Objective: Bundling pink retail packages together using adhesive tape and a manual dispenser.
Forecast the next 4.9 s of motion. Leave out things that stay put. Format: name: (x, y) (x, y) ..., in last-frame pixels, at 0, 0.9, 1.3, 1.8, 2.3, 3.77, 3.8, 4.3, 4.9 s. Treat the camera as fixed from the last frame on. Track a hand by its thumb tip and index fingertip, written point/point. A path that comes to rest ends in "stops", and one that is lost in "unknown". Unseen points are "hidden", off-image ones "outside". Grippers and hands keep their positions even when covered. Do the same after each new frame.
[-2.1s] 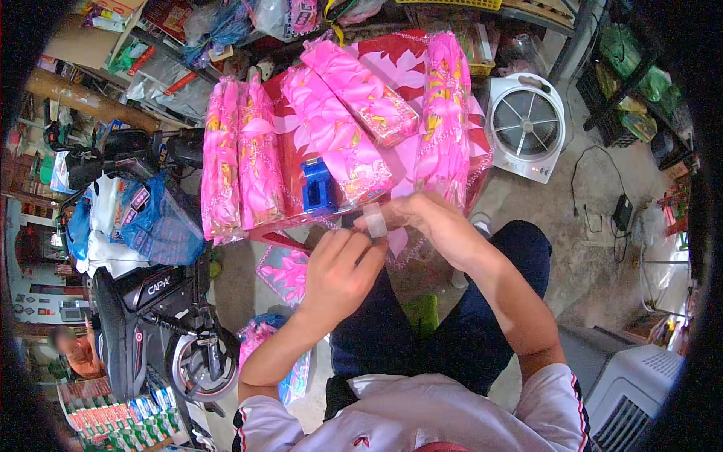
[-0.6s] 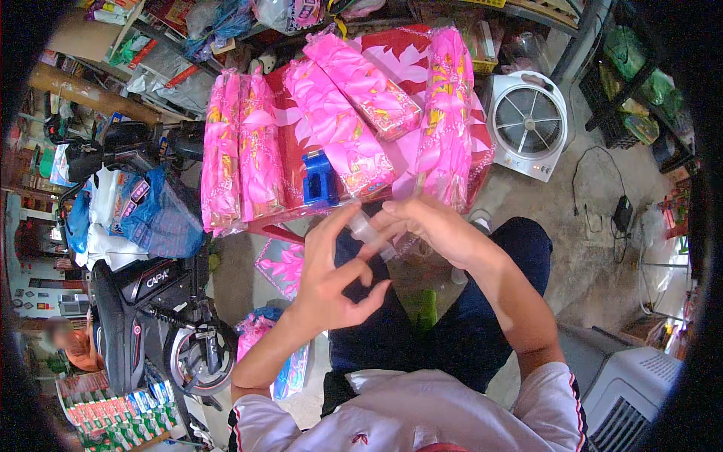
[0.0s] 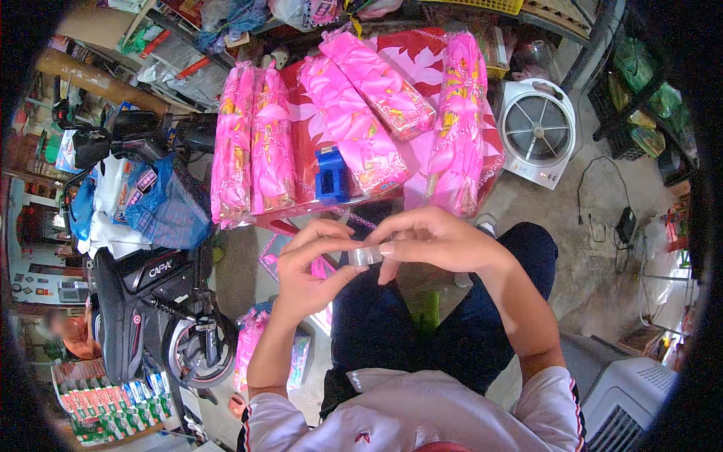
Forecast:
clear tape roll: (364, 257) (364, 260) (367, 258) (370, 265) (378, 258) (405, 253) (409, 251) (414, 266) (397, 260)
left hand: (363, 265)/(360, 244) (366, 273)/(358, 250) (369, 274)/(359, 250) (375, 283)/(362, 275) (366, 265)/(359, 274) (378, 252)/(402, 265) (382, 249)/(404, 262) (383, 261)/(432, 203) (382, 259)/(383, 236)
right hand: (385, 249)/(371, 256) (387, 259)/(371, 251) (394, 252)/(395, 252) (392, 256)/(396, 253) (392, 256)/(397, 253) (429, 246)/(426, 248) (432, 243)/(429, 245) (434, 265)/(421, 256) (418, 277)/(387, 246)

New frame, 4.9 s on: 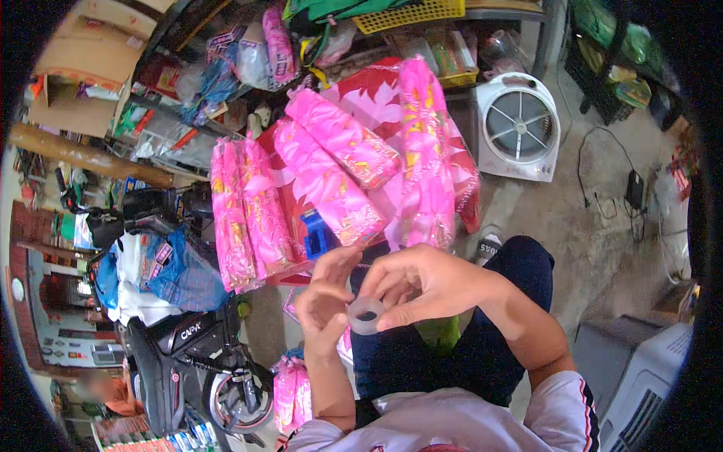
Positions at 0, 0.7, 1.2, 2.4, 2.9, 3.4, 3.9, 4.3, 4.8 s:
clear tape roll: (365, 316) (336, 291) (332, 293) hidden hidden hidden hidden hidden hidden
blue tape dispenser: (317, 234) (317, 234) (317, 234) (319, 232) (294, 218) (276, 162) (289, 169) stops
left hand: (348, 319)/(353, 295) (344, 302)/(331, 280) (342, 301)/(331, 275) (335, 248)/(317, 236) (291, 234)/(290, 232) (285, 165)/(278, 170) (334, 236)/(318, 218) (359, 292)/(354, 281) (346, 315)/(343, 303)
right hand: (382, 330)/(357, 304) (337, 306)/(332, 282) (335, 291)/(332, 284) (351, 228)/(350, 211) (352, 228)/(349, 213) (348, 230)/(347, 217) (419, 151)/(420, 143) (343, 228)/(351, 184) (355, 230)/(357, 178)

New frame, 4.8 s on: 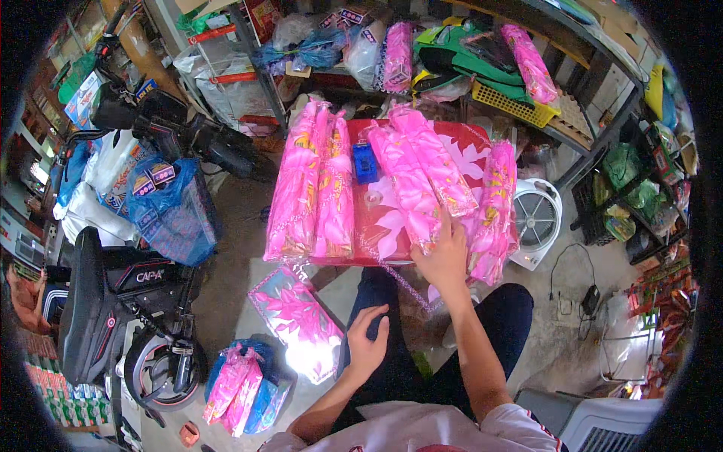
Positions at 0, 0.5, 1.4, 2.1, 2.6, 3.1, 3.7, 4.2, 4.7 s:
pink wrapped package: (407, 190) (402, 173) (364, 186) (363, 190) (354, 202) (358, 208) (349, 180) (379, 175) (379, 175)
pink wrapped package: (435, 162) (435, 162) (435, 162) (410, 170) (408, 179) (412, 183) (416, 178) (447, 203) (397, 232)
left hand: (385, 319)/(385, 307) (382, 320)/(383, 309) (379, 319)/(379, 307) (371, 229)/(342, 213) (342, 239)/(332, 232) (347, 252)/(335, 241) (325, 211)/(301, 195) (432, 236)/(435, 228) (411, 266)/(417, 241)
right hand: (421, 246)/(449, 207) (420, 235)/(444, 207) (400, 240)/(402, 226) (416, 228)/(410, 195) (436, 229)/(419, 207) (420, 239)/(420, 200) (422, 228)/(446, 174) (498, 237)/(483, 222) (507, 299)/(487, 274)

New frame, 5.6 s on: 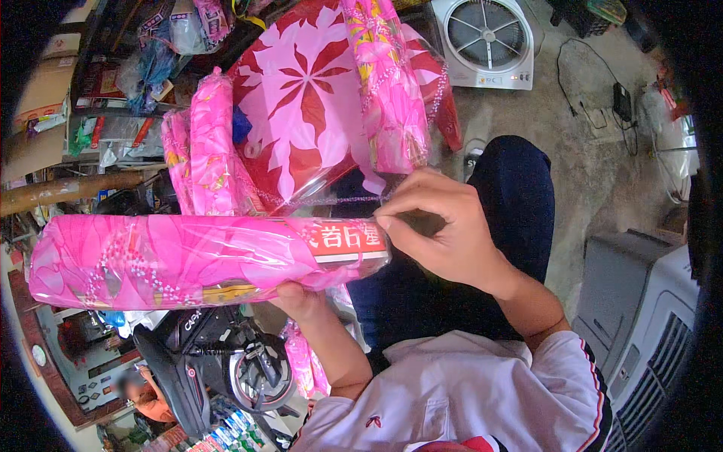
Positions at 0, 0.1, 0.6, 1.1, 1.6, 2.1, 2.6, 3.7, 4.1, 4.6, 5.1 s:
pink wrapped package: (209, 260) (209, 254) (201, 276) (211, 285) (204, 265) (203, 239) (203, 212) (304, 126) stops
left hand: (271, 290)/(254, 235) (272, 288)/(252, 234) (299, 269)/(234, 242) (258, 305)/(246, 242) (260, 288)/(249, 237) (296, 252)/(254, 254) (301, 231)/(252, 239) (301, 211)/(312, 196) (349, 225)/(326, 208) (345, 218)/(330, 203) (233, 168)/(226, 151)
right hand: (390, 222)/(386, 214) (389, 223)/(385, 215) (377, 243)/(372, 229) (363, 269)/(357, 204) (366, 260)/(372, 209) (352, 259)/(359, 232) (348, 248)/(352, 215) (375, 208)/(374, 204) (376, 209)/(375, 211) (427, 149)/(417, 162) (347, 219)/(354, 207)

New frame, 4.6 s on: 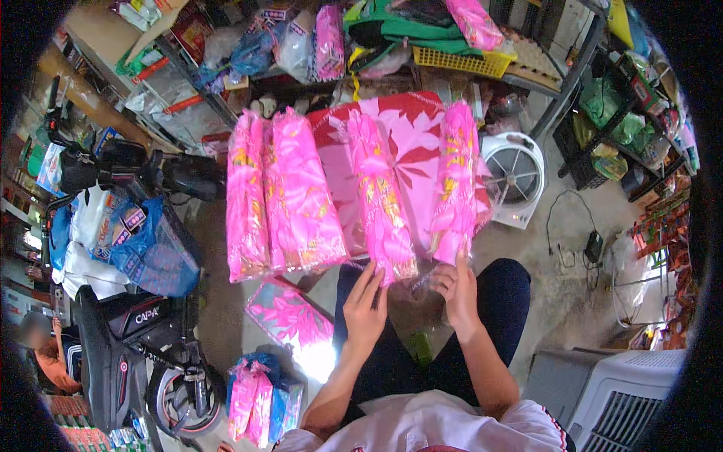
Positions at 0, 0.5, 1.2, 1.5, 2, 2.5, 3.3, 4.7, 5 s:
pink wrapped package: (329, 42) (329, 42) (334, 29) (331, 36) (323, 38) (369, 123) (421, 208) (384, 200) (382, 201)
left hand: (385, 286)/(381, 270) (342, 206)/(338, 188) (341, 61)/(310, 54) (329, 59)/(308, 55) (300, 50)/(301, 55) (328, 202)/(333, 192) (397, 315)/(395, 293) (367, 299)/(358, 299) (323, 203)/(280, 175)
right hand: (462, 254)/(445, 261) (415, 285)/(415, 278) (443, 277)/(440, 261) (451, 275)/(445, 255) (432, 270)/(433, 253) (434, 233)/(435, 202) (423, 190)/(406, 193) (397, 211)/(407, 186) (390, 220)/(407, 186)

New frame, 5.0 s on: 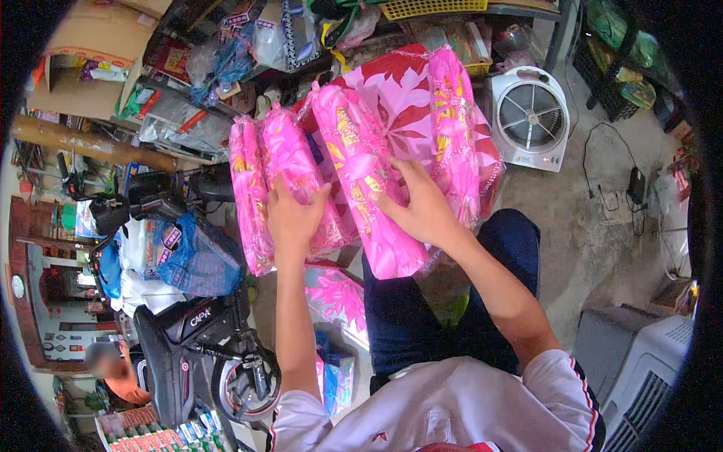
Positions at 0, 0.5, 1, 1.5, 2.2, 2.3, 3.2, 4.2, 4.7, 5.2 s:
clear tape roll: hidden hidden hidden hidden (356, 231) (378, 243) (383, 264) (390, 259) (389, 266) (385, 269)
pink wrapped package: (299, 175) (276, 176) (283, 164) (293, 178) (298, 185) stops
left hand: (320, 191)/(275, 174) (279, 182)/(243, 172) (304, 168)/(279, 145) (319, 177)/(310, 167) (360, 248)/(355, 235) (372, 260)/(368, 249) (393, 278)/(382, 268) (389, 278)/(382, 272) (390, 279)/(371, 265) (398, 285)/(381, 273)
right hand: (378, 198)/(394, 157) (385, 197)/(399, 157) (394, 192)/(404, 156) (397, 189)/(407, 151) (394, 221)/(385, 182) (394, 252)/(379, 209) (399, 273)/(379, 248) (395, 274)/(381, 243) (397, 270)/(384, 246) (402, 276)/(385, 250)

